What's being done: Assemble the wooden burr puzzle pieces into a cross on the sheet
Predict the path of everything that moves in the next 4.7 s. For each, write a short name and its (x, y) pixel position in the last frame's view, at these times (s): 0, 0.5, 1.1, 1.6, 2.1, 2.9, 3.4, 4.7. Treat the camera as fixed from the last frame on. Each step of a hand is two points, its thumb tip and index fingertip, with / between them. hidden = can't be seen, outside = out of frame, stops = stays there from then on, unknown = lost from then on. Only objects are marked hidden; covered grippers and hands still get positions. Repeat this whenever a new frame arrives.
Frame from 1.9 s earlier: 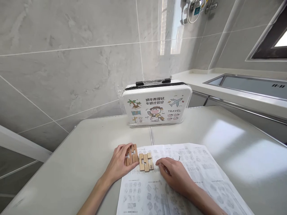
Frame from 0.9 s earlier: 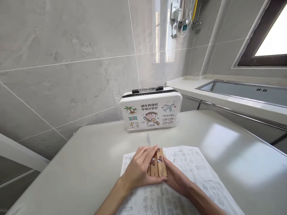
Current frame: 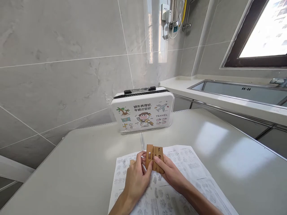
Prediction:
dark wooden slotted puzzle piece: (149, 156) (151, 156) (156, 155) (142, 155) (146, 157) (148, 158) (147, 157) (152, 163)
dark wooden notched puzzle piece: (161, 159) (162, 156) (164, 147) (161, 158) (160, 158) (162, 163) (162, 160) (163, 159)
left hand: (152, 161)/(148, 154) (152, 161)/(151, 152) (156, 156)/(160, 160) (143, 156)/(144, 158) (147, 161)/(148, 155) (149, 164)/(149, 154) (147, 163)/(148, 153) (154, 170)/(156, 162)
right hand: (156, 156)/(149, 152) (159, 153)/(152, 151) (163, 145)/(164, 152) (154, 155)/(156, 157) (154, 156)/(156, 159) (158, 152)/(156, 158) (153, 158)/(158, 158) (157, 156)/(160, 155)

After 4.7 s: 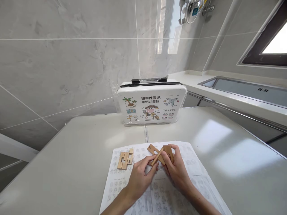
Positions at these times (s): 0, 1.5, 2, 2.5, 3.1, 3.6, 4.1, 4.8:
dark wooden slotted puzzle piece: (157, 157) (155, 155) (150, 162) (150, 161) (154, 166) (158, 168) (160, 174) (155, 164)
dark wooden notched puzzle piece: (156, 153) (164, 159) (160, 169) (147, 160) (151, 164) (152, 164) (154, 168) (150, 162)
dark wooden notched puzzle piece: (169, 154) (169, 156) (164, 166) (164, 161) (166, 165) (157, 170) (155, 173) (150, 164)
left hand: (158, 164)/(160, 156) (155, 162)/(154, 152) (154, 161)/(156, 164) (146, 154)/(148, 163) (150, 156)/(151, 167) (152, 157)/(151, 168) (154, 159)/(153, 170) (147, 156)/(149, 165)
right hand: (163, 150)/(165, 150) (165, 147)/(165, 158) (159, 154)/(159, 166) (163, 149)/(156, 154) (160, 158)/(159, 169) (158, 166)/(152, 168) (158, 167)/(154, 168) (157, 159)/(155, 164)

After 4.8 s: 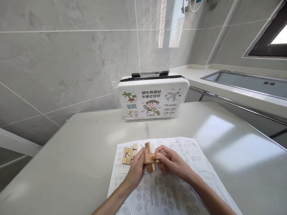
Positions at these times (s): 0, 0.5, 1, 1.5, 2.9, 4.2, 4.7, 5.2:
dark wooden slotted puzzle piece: (155, 158) (153, 162) (153, 162) (153, 163) (169, 141) (180, 138) (180, 141) (182, 143)
dark wooden notched puzzle piece: (150, 156) (149, 163) (149, 159) (149, 159) (169, 142) (180, 139) (180, 140) (181, 142)
dark wooden notched puzzle piece: (150, 158) (148, 165) (148, 165) (148, 165) (168, 138) (179, 138) (179, 139) (180, 142)
pale wooden notched puzzle piece: (125, 156) (125, 156) (125, 156) (125, 156) hidden (136, 160) (136, 158) (136, 157)
pale wooden notched puzzle piece: (130, 156) (130, 156) (130, 156) (130, 156) hidden (139, 162) (144, 164) (145, 157)
pale wooden puzzle piece with a dark mark: (135, 152) (135, 152) (135, 152) (135, 152) hidden (144, 158) (153, 159) (153, 157)
left hand: (147, 150)/(149, 159) (141, 150)/(151, 146) (160, 163)/(152, 146) (161, 166)/(153, 147) (147, 152)/(145, 139) (148, 175)/(147, 151) (153, 180)/(150, 150) (147, 173)/(144, 150)
right hand: (157, 153)/(156, 158) (153, 158)/(155, 163) (154, 156)/(156, 160) (153, 158)/(156, 161) (176, 135)/(175, 143) (186, 134)/(187, 137) (179, 140)/(178, 141) (156, 164)/(151, 157)

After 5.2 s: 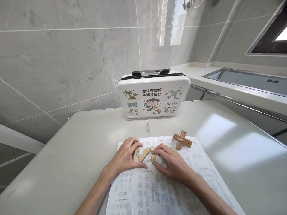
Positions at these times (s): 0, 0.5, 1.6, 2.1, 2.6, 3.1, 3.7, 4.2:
pale wooden notched puzzle piece: (136, 154) (134, 151) (137, 145) hidden hidden hidden (139, 145) (139, 145)
pale wooden notched puzzle piece: (144, 154) (144, 154) (144, 154) (148, 156) (143, 148) (146, 145) (156, 160) (157, 166)
pale wooden puzzle piece with a dark mark: (153, 155) (153, 153) (157, 147) (157, 146) (157, 146) (162, 143) (160, 158) (160, 165)
left hand: (147, 170)/(144, 148) (142, 165)/(139, 147) (143, 150)/(140, 140) (146, 168)/(151, 147) (146, 150)/(149, 139) (139, 142)/(153, 141) (161, 171)/(161, 149) (160, 186)/(163, 155)
right hand: (156, 162)/(152, 155) (155, 160)/(153, 156) (156, 154)/(157, 141) (156, 153)/(157, 141) (156, 153)/(158, 140) (160, 150)/(162, 137) (159, 160)/(157, 152) (158, 164)/(159, 159)

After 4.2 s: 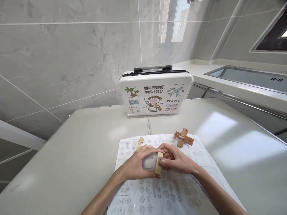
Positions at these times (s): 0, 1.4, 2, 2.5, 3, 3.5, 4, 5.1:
pale wooden notched puzzle piece: (140, 143) hidden (152, 154) (157, 150) (159, 149) (158, 151) (154, 148) (169, 135)
pale wooden notched puzzle piece: (159, 163) (151, 143) (146, 140) (144, 138) (152, 144) (157, 152) (156, 150) (169, 134)
pale wooden puzzle piece with a dark mark: (161, 161) (151, 148) (146, 141) (146, 141) (152, 149) (154, 151) (156, 147) (170, 134)
left hand: (162, 182)/(165, 152) (157, 156)/(150, 140) (150, 145)/(148, 140) (153, 148)/(144, 134) (158, 156)/(152, 140) (160, 159)/(159, 144) (162, 162)/(154, 141) (156, 153)/(154, 140)
right hand: (159, 161)/(160, 156) (162, 146)/(160, 143) (158, 149)/(158, 147) (157, 152)/(156, 149) (161, 143)/(163, 150) (160, 147)/(164, 153) (161, 145)/(156, 147) (170, 135)/(169, 139)

